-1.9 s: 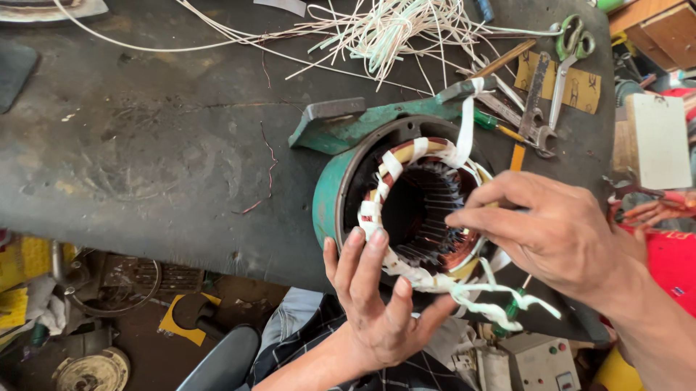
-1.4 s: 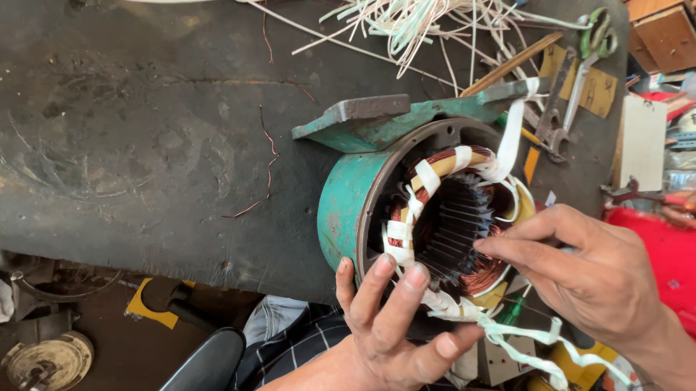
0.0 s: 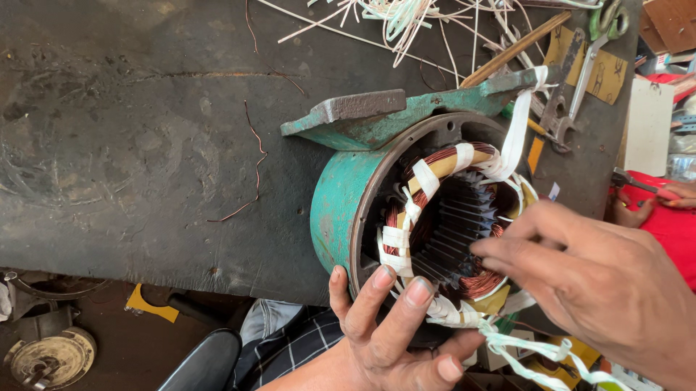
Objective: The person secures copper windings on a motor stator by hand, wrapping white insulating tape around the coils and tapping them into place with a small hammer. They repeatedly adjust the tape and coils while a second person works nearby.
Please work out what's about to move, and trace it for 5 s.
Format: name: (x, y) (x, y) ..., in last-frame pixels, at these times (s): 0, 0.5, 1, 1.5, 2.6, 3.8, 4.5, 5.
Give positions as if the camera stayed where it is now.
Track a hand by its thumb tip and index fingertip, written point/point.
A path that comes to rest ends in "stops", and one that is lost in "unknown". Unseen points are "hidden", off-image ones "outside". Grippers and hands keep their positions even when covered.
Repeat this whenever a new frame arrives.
motor stator in green housing: (424, 223) (423, 223) (424, 222) (424, 221) (421, 222) (472, 274) (498, 316) (496, 311)
left hand: (479, 338)/(463, 369) (476, 338)/(454, 374) (473, 342)/(456, 372) (473, 339)/(457, 371) (476, 347)/(457, 372) (477, 331)/(445, 329) (483, 347)/(541, 315) (469, 335)/(569, 300)
right hand: (502, 278)/(483, 250) (490, 275)/(482, 249) (494, 272)/(483, 249) (492, 271)/(481, 251) (496, 282)/(476, 266) (470, 286)/(449, 270) (509, 316)/(485, 280) outside/(526, 370)

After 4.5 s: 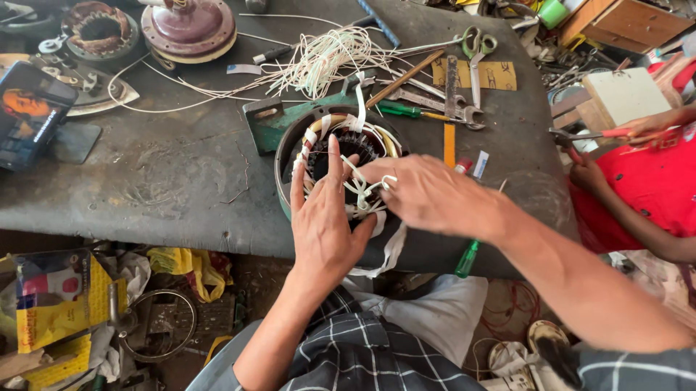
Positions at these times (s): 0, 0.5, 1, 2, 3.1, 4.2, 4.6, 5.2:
motor stator in green housing: (339, 168) (348, 173) (353, 173) (356, 171) (353, 178) (355, 176) (355, 171) (361, 178)
white insulating tape strip: (393, 248) (393, 248) (382, 243) (455, 248) (409, 236) (408, 231) (429, 239) (492, 308)
left hand: (375, 218)/(328, 140) (367, 216)/(360, 141) (371, 215)/(362, 144) (375, 186)/(370, 133) (369, 179)/(356, 127) (374, 216)/(350, 174) (374, 217)/(350, 174) (384, 217)/(351, 167)
right hand: (386, 195)/(362, 175) (425, 247)/(409, 227) (410, 213)/(412, 205) (537, 290)/(540, 279) (387, 199)/(386, 174) (374, 169)/(370, 154) (464, 272)/(467, 247) (534, 349)/(521, 331)

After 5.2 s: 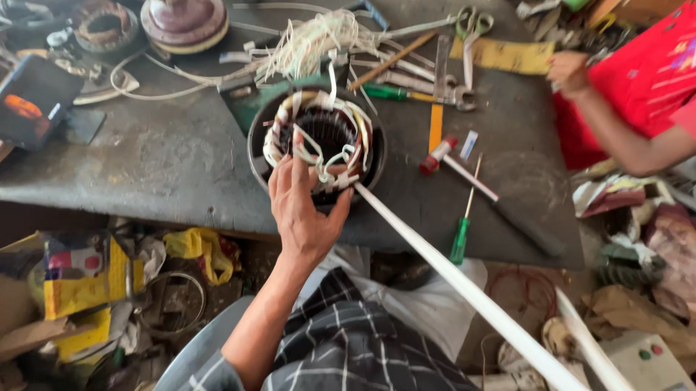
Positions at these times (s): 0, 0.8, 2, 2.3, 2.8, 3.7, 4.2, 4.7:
white insulating tape strip: (468, 288) (374, 215) (384, 215) (384, 214) (381, 208) (379, 174) (398, 214) (396, 224)
left hand: (346, 189)/(300, 134) (341, 188)/(293, 144) (340, 178)/(298, 139) (342, 175)/(297, 139) (339, 176)/(306, 148) (335, 181)/(303, 149) (340, 184)/(302, 143) (342, 183)/(299, 138)
right hand: (503, 327)/(493, 310) (389, 224)/(382, 207) (375, 198)/(364, 209) (381, 205)/(374, 217) (386, 212)/(380, 220) (359, 154)/(363, 167) (340, 151)/(341, 147) (338, 151)/(336, 150)

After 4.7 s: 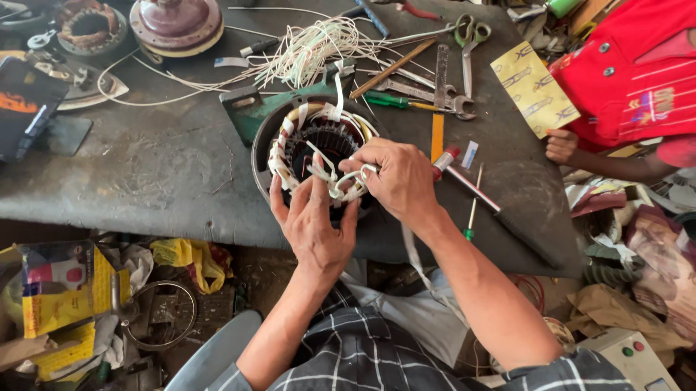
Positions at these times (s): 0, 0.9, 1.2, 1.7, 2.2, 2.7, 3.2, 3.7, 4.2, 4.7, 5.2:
white insulating tape strip: (410, 241) (404, 237) (400, 241) (393, 229) (382, 213) (380, 212) (383, 214) (386, 217) (386, 216) (381, 214) (381, 213)
small red-headed hammer: (492, 206) (492, 206) (491, 204) (503, 182) (436, 169) (431, 133) (463, 202) (455, 227) (452, 226) (444, 222) (437, 224)
left hand: (353, 199)/(313, 155) (385, 218)/(397, 184) (389, 242)/(403, 221) (387, 246)/(401, 224) (385, 237)/(396, 225) (384, 239)/(391, 229) (389, 243)/(393, 231) (381, 255)/(400, 243) (377, 257)/(398, 247) (379, 254)/(390, 235) (380, 252)/(389, 235)
right hand: (350, 167)/(347, 165) (402, 226)/(401, 230) (486, 215)/(491, 193) (513, 204)/(510, 170) (433, 185)/(399, 148) (437, 159)/(404, 126) (460, 232)/(442, 181) (459, 237)/(423, 231) (458, 242)/(417, 227) (435, 241)/(424, 204) (436, 247)/(419, 193)

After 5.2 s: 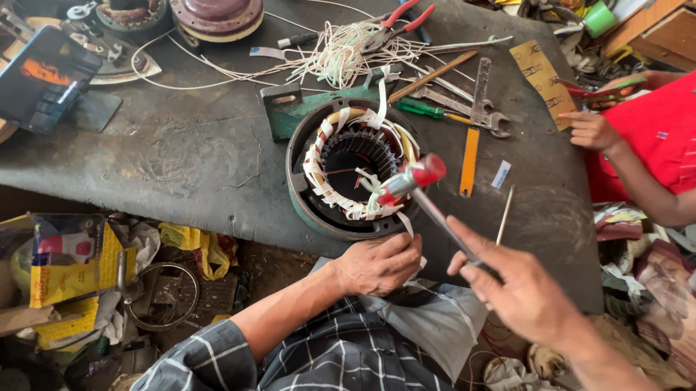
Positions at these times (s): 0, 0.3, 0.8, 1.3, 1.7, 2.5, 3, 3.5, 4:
white insulating tape strip: (409, 229) (409, 229) (408, 229) (408, 229) (407, 228) (408, 271) (406, 230) (416, 264) (407, 230)
small red-headed hammer: (462, 244) (463, 238) (478, 227) (467, 196) (463, 213) (469, 240) (462, 238) (469, 241) (466, 234)
left hand: (404, 269)/(415, 253) (408, 264)/(416, 251) (406, 264)/(416, 251) (408, 261)/(415, 251) (404, 266)/(416, 253) (396, 271)/(413, 259) (391, 279)/(418, 264) (399, 273)/(415, 258) (403, 269)/(416, 254)
right hand: (467, 274)/(457, 217) (472, 266)/(444, 203) (486, 257)/(463, 203) (473, 226)/(437, 172) (476, 244)/(445, 190) (462, 248)/(470, 240) (459, 245)/(463, 235) (454, 245)/(463, 237) (457, 243)/(463, 253)

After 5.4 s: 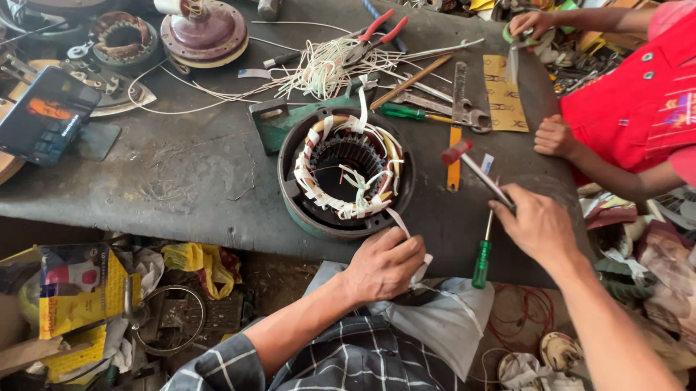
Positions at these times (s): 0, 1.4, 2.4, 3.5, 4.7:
white insulating tape strip: (403, 229) (414, 216) (394, 197) (398, 199) (410, 216)
left hand: (413, 269)/(423, 252) (341, 184)/(258, 151) (336, 175)/(272, 113) (352, 206)/(310, 131) (356, 200)/(293, 142)
right hand: (490, 201)/(501, 193) (383, 171)/(376, 170) (378, 185)/(377, 179) (379, 188)/(381, 184) (391, 198)/(394, 192)

